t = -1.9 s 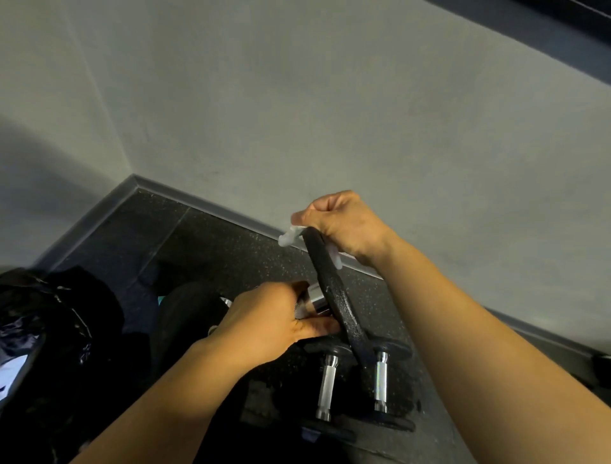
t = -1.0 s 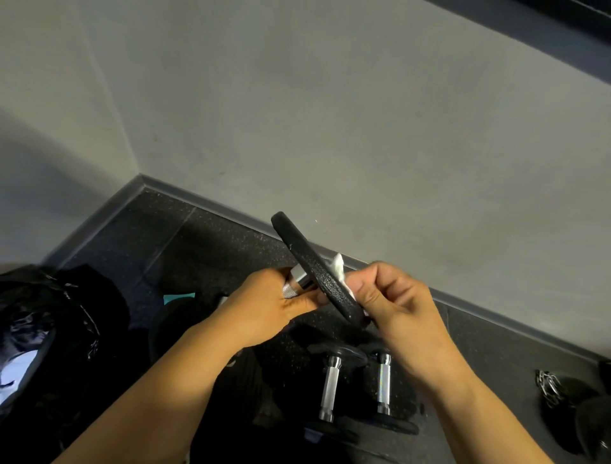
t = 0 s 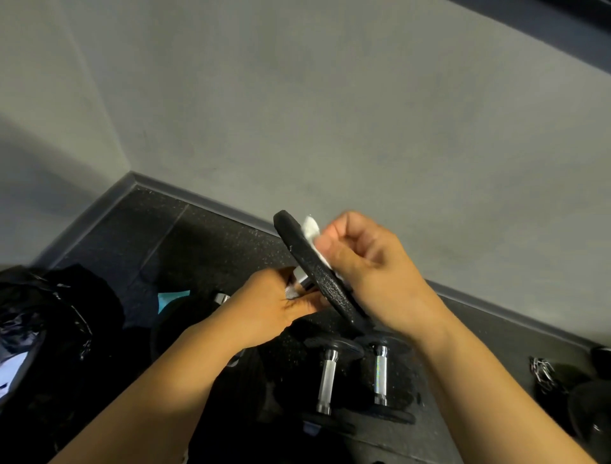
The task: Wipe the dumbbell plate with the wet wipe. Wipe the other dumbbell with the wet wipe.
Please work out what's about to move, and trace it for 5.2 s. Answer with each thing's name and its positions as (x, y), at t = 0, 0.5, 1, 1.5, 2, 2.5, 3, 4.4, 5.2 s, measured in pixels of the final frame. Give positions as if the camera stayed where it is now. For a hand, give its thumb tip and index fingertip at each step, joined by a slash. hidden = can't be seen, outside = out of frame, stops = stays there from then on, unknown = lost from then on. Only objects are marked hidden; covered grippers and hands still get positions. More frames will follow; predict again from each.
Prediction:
black plate dumbbell with chrome handle: (270, 308) (278, 310) (275, 309) (282, 312) (281, 309) (288, 328) (287, 341) (272, 350) (272, 349)
white wet wipe: (314, 236) (333, 255) (323, 246) (328, 256) (360, 279) (343, 311) (306, 338) (299, 354) (358, 320)
left hand: (335, 295)/(313, 306) (340, 296)/(323, 301) (335, 290)/(313, 302) (335, 288)/(321, 290) (330, 274)/(310, 289) (328, 283)/(313, 304) (306, 317)/(300, 318) (287, 331)/(278, 329) (334, 376)/(325, 372)
right hand: (315, 239)/(322, 250) (333, 250)/(340, 265) (317, 240)/(324, 256) (331, 255)/(335, 267) (354, 259)/(362, 276) (351, 303)/(346, 310) (302, 332)/(304, 330) (299, 347)/(297, 347) (358, 315)/(355, 316)

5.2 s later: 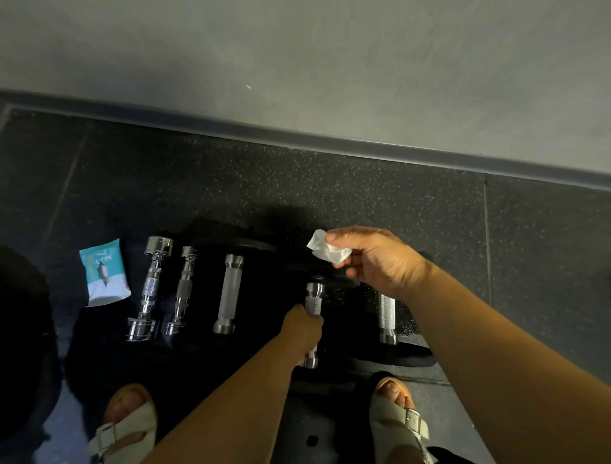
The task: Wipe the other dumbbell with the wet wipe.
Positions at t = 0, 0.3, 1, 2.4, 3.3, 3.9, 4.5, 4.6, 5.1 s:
black plate dumbbell with chrome handle: (311, 325) (311, 316) (72, 393) outside outside hidden hidden hidden hidden
white wet wipe: (327, 247) (325, 242) (221, 254) outside outside outside outside outside hidden
left hand: (319, 317)/(310, 310) (318, 308)/(315, 308) (164, 312)/(166, 327) outside outside outside unknown
right hand: (324, 240)/(322, 241) (317, 240)/(314, 234) (187, 72)/(146, 211) unknown

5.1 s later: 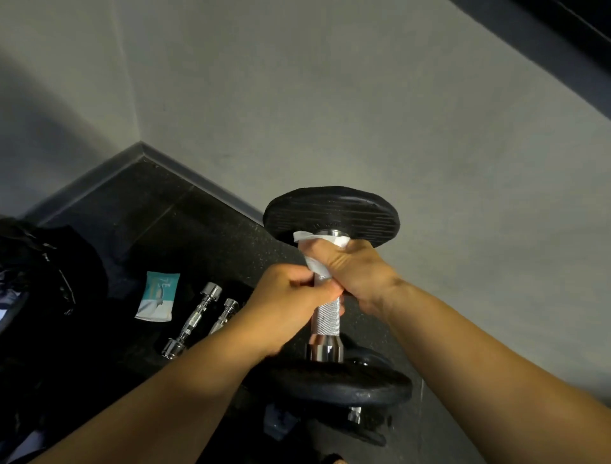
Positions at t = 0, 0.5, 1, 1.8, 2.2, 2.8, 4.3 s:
black plate dumbbell with chrome handle: (327, 297) (313, 284) (311, 279) (304, 276) (303, 273) (299, 275) (302, 278)
white wet wipe: (319, 249) (355, 287) (315, 305) (325, 302) (315, 314) (300, 313) (305, 325)
left hand: (340, 285)/(344, 285) (326, 277)/(330, 273) (324, 270)/(324, 263) (320, 266)/(322, 260) (316, 261)/(316, 258) (313, 259)/(315, 258) (326, 268)/(314, 256)
right hand: (296, 244)/(303, 261) (337, 266)/(346, 312) (284, 334)/(289, 318) (319, 296)/(325, 325) (295, 309)/(338, 324) (280, 322)/(308, 311) (270, 322)/(281, 305)

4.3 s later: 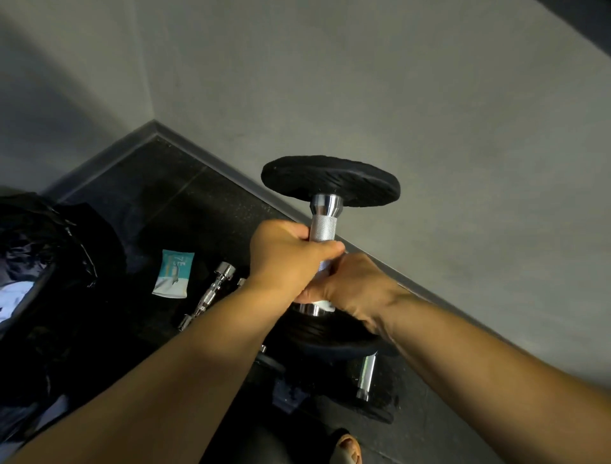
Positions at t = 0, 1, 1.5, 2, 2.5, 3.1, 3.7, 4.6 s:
black plate dumbbell with chrome handle: (321, 256) (326, 250) (326, 260) (336, 255) (324, 259) (317, 272) (316, 273) (328, 272)
white wet wipe: (323, 303) (324, 292) (315, 310) (327, 290) (375, 272) (323, 243) (312, 239) (371, 212)
left hand: (346, 247)/(333, 235) (343, 234)/(344, 228) (351, 246)/(346, 239) (347, 237)/(353, 228) (328, 207)/(349, 228) (306, 199)/(344, 227) (303, 198)/(340, 228) (318, 206)/(354, 248)
right hand: (289, 299)/(300, 282) (320, 316)/(299, 301) (293, 306)/(306, 298) (325, 302)/(305, 292) (360, 267)/(379, 292) (323, 243)/(314, 228) (321, 234)/(310, 224) (377, 214)/(378, 210)

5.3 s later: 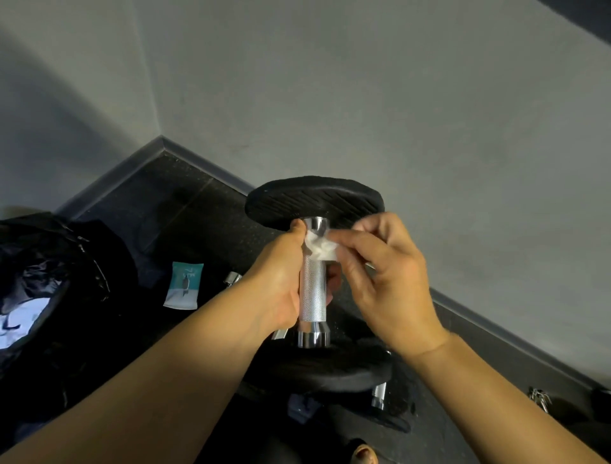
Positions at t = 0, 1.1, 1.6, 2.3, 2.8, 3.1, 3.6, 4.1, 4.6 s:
black plate dumbbell with chrome handle: (313, 284) (311, 283) (323, 286) (305, 278) (309, 279) (307, 273) (299, 274) (299, 276) (272, 247)
white wet wipe: (321, 246) (360, 247) (358, 229) (306, 322) (308, 272) (342, 276) (324, 323) (320, 296) (349, 276)
left hand: (301, 223)/(335, 248) (300, 223)/(335, 256) (318, 227)/(343, 256) (293, 224)/(322, 251) (295, 221)/(331, 245) (300, 214)/(328, 240) (335, 214)/(327, 243) (342, 219)/(315, 248) (290, 200)/(275, 203)
right hand: (340, 246)/(332, 232) (370, 251)/(369, 248) (370, 219)/(375, 195) (317, 317)/(306, 314) (317, 273)/(311, 268) (351, 272)/(341, 274) (324, 316)/(319, 316) (313, 288)/(309, 296) (356, 277)/(347, 282)

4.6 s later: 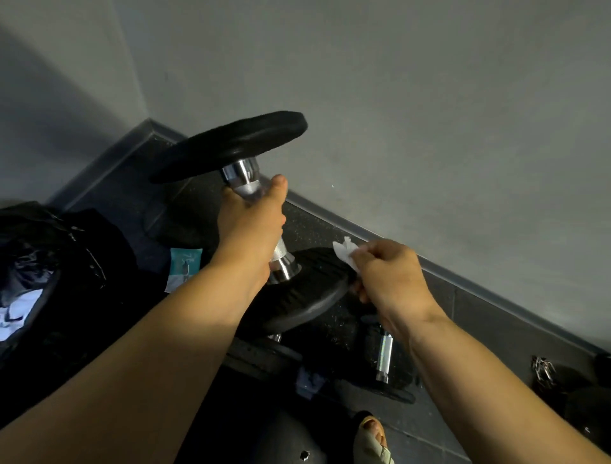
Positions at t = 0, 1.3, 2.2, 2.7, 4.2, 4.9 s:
black plate dumbbell with chrome handle: (264, 226) (271, 228) (271, 238) (279, 238) (276, 239) (277, 230)
white wet wipe: (347, 253) (329, 251) (312, 277) (315, 246) (310, 245) (340, 247)
left hand: (281, 174)/(265, 179) (294, 164)/(277, 190) (290, 171)/(280, 199) (311, 173)/(278, 206) (308, 172)/(281, 208) (308, 184)/(271, 209)
right hand: (354, 253)/(345, 258) (316, 254)/(315, 262) (301, 261)/(316, 266) (314, 245)/(315, 260) (302, 234)/(311, 241) (307, 245)/(300, 258)

